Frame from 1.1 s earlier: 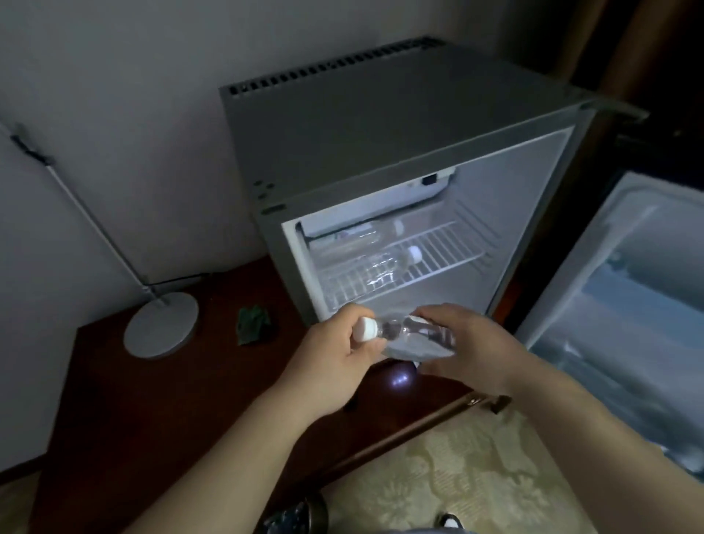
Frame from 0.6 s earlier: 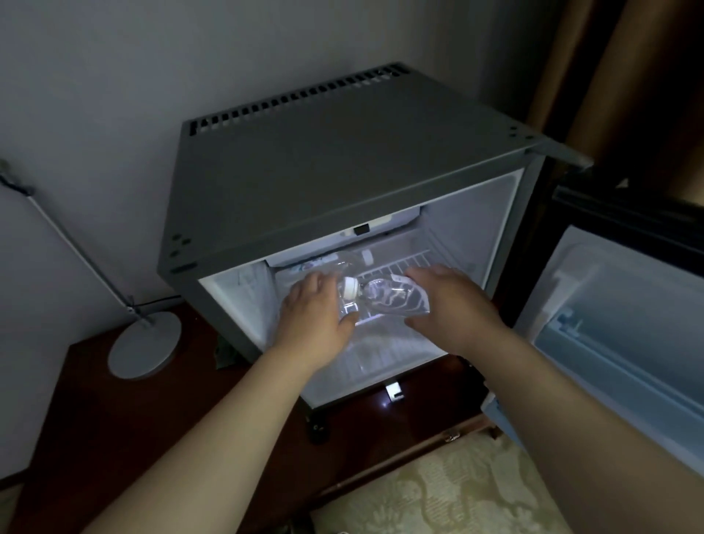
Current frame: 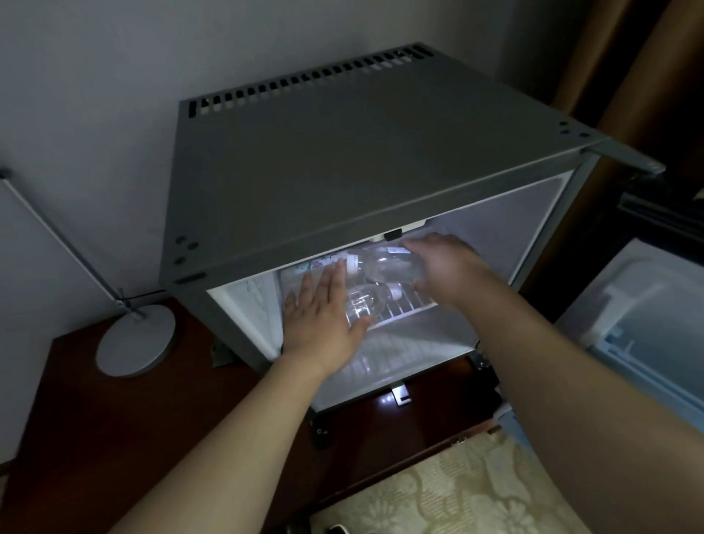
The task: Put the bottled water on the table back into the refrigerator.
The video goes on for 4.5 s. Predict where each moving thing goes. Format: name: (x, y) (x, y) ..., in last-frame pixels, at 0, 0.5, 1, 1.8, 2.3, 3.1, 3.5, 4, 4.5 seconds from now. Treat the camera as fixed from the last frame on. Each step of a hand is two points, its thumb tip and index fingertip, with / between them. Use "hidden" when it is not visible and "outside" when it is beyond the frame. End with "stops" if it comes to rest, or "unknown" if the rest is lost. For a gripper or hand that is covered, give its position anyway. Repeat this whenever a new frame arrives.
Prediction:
mini refrigerator door: (638, 330) (638, 330) (638, 330) (638, 330) (638, 330) (563, 350) (513, 383) (418, 327) (426, 294)
left hand: (368, 310)/(337, 255) (371, 315)/(347, 263) (373, 315)/(349, 265) (454, 427)/(464, 351) outside unknown
right hand: (414, 283)/(402, 242) (420, 278)/(403, 242) (411, 294)/(412, 251) (501, 482)/(549, 413) outside unknown

